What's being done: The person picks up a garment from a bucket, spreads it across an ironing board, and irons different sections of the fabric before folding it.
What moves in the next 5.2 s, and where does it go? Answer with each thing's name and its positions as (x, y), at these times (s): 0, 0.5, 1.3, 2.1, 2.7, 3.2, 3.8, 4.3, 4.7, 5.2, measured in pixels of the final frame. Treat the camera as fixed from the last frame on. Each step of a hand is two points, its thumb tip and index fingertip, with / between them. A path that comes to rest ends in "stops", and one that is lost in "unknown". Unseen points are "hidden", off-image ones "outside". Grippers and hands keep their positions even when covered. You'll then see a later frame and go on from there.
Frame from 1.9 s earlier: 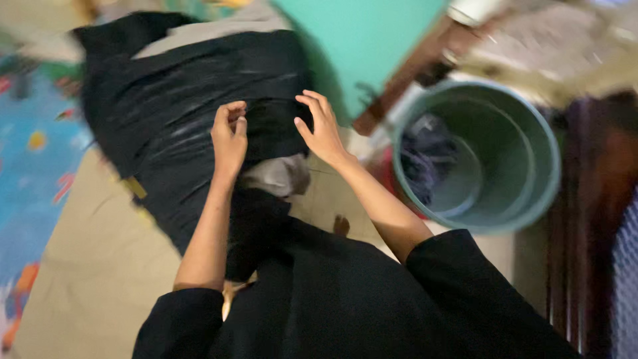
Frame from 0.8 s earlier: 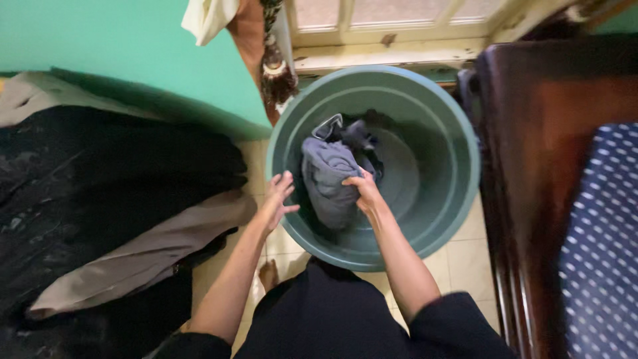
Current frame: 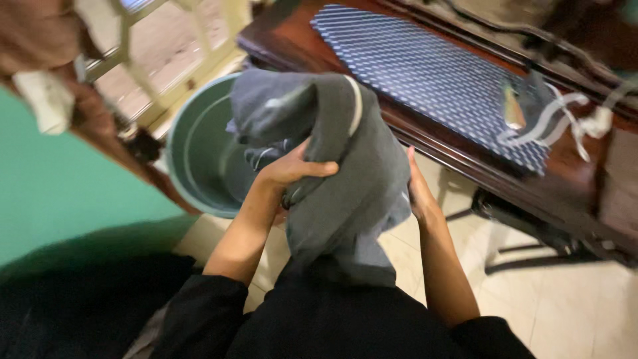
gray long-sleeved garment with white piping: (334, 170) (365, 200) (469, 118) (467, 79) (433, 86) (415, 94) stops
gray clothes iron with white cord: (528, 105) (528, 105) (528, 105) (528, 105) (528, 105) (539, 89) (569, 98) (561, 112) (574, 111) outside
left hand: (335, 170)/(340, 123) (364, 124)/(376, 117) (440, 46)/(451, 60) outside (410, 39)/(399, 8) (437, 58)/(434, 42) (457, 81)/(458, 65) (441, 86)/(448, 67) (492, 115)/(498, 96) (501, 113)/(503, 96)
right hand: (386, 173)/(382, 152) (429, 199)/(398, 208) (502, 135)/(492, 126) outside (553, 36)/(561, 35) (534, 85)/(549, 77) (572, 98)/(591, 95) (553, 131)/(577, 119) (555, 133)/(577, 120) (619, 155)/outside

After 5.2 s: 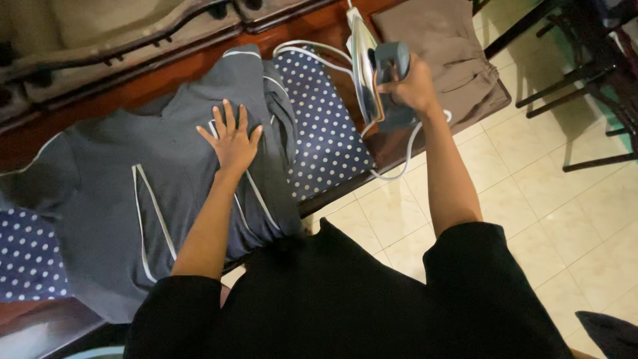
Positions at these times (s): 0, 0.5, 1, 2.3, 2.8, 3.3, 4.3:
gray long-sleeved garment with white piping: (174, 189) (174, 189) (174, 189) (71, 227) (116, 116) (93, 166) (87, 266)
gray clothes iron with white cord: (381, 80) (406, 80) (385, 84) (373, 100) stops
left hand: (260, 129)/(242, 108) (257, 125)/(239, 104) (231, 123)/(218, 106) unknown
right hand: (380, 91)/(396, 73) (407, 87)/(415, 79) (381, 108)/(407, 107) (180, 275)/(188, 237) outside (200, 232)/(162, 212) outside

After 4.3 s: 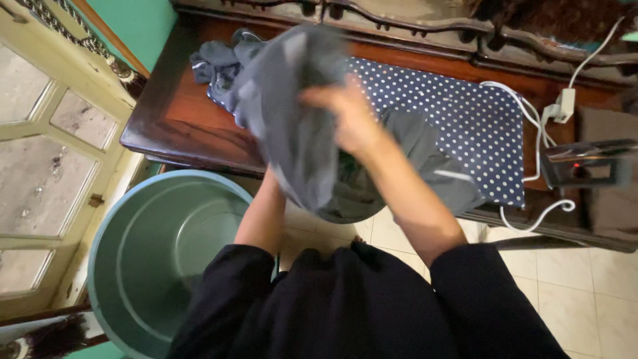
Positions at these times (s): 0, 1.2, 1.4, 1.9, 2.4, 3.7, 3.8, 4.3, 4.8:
gray long-sleeved garment with white piping: (314, 135) (436, 305) (431, 282) (426, 211) (430, 237) (388, 124) (389, 121) (396, 123) (385, 113)
left hand: (299, 114)/(317, 102) (321, 245)/(311, 213) (309, 201)/(296, 178) (287, 169)/(274, 158) (302, 191)/(299, 169) outside outside (341, 122)/(326, 98) (335, 37)/outside
right hand: (321, 96)/(316, 89) outside outside outside outside (554, 134)/(580, 122) (490, 108)/(538, 85) (516, 28)/(525, 19) (512, 68)/(543, 63)

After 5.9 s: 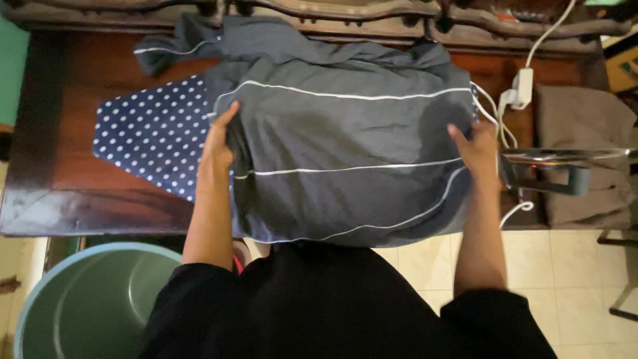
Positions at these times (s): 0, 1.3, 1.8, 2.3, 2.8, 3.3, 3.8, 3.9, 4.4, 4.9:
gray long-sleeved garment with white piping: (344, 150) (328, 141) (344, 151) (346, 151) (316, 147) (311, 149) (309, 150) (317, 151) (319, 153) (329, 153)
left hand: (241, 108)/(250, 111) (212, 189)/(212, 184) (235, 198)/(230, 188) (243, 167)/(237, 170) (199, 152)/(197, 145) (181, 114)/(183, 116) (176, 112)/(202, 111) (210, 112)/(228, 112) (206, 95)/(232, 88) (252, 113)/(249, 108)
right hand: (450, 133)/(473, 131) (452, 171)/(466, 155) (495, 189)/(503, 187) (464, 178)/(477, 162) (425, 198)/(431, 187) (413, 126)/(423, 114) (398, 128)/(402, 111) (378, 128)/(382, 105) (354, 100)/(354, 98) (441, 86)/(454, 85)

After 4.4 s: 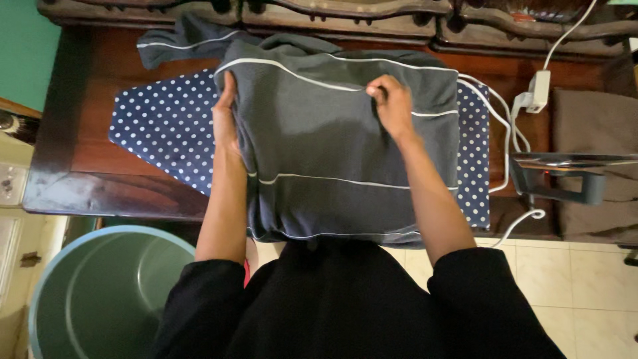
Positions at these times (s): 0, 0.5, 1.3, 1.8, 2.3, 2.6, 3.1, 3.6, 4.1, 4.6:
gray long-sleeved garment with white piping: (334, 145) (344, 146) (337, 142) (348, 132) (346, 144) (346, 143) (342, 145) (341, 140) stops
gray clothes iron with white cord: (563, 176) (563, 176) (563, 176) (563, 176) (563, 176) (563, 176) (563, 176) (585, 140) (294, 195) (264, 134)
left hand: (229, 77)/(253, 72) (271, 101)/(268, 96) (237, 63)/(234, 62) (250, 35)/(236, 31) (248, 162)/(229, 164) (221, 169)/(230, 164) (248, 189)/(221, 178) (348, 184)/(343, 165) (232, 172)/(211, 175) (227, 154)/(198, 134)
right hand: (371, 91)/(372, 89) (461, 79)/(473, 79) (470, 89)/(477, 82) (499, 44)/(517, 44) (463, 168)/(467, 167) (470, 178)/(495, 179) (515, 208)/(513, 206) (570, 151)/(598, 151) (287, 191)/(298, 164) (256, 133)/(267, 104)

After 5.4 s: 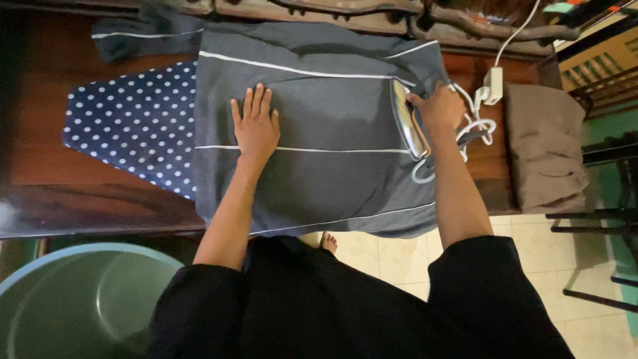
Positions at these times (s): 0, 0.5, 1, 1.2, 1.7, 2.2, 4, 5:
gray long-sleeved garment with white piping: (319, 130) (319, 130) (319, 130) (319, 130) (319, 130) (319, 130) (317, 136) (304, 115)
gray clothes iron with white cord: (414, 120) (401, 95) (394, 187) (416, 162) (510, 158) (504, 148) (531, 165) (531, 165)
left hand: (277, 112)/(269, 90) (298, 100)/(289, 77) (293, 98)/(286, 74) (324, 110)/(319, 85) (348, 121)/(347, 99) (295, 177)/(299, 172) (143, 212)/(158, 189) (176, 183)/(157, 188)
right hand: (398, 98)/(430, 94) (384, 88)/(412, 78) (380, 187)/(396, 167) (397, 159)/(417, 148) (485, 160)/(502, 149) (498, 154)/(501, 150) (507, 160)/(500, 154) (445, 163)/(448, 157)

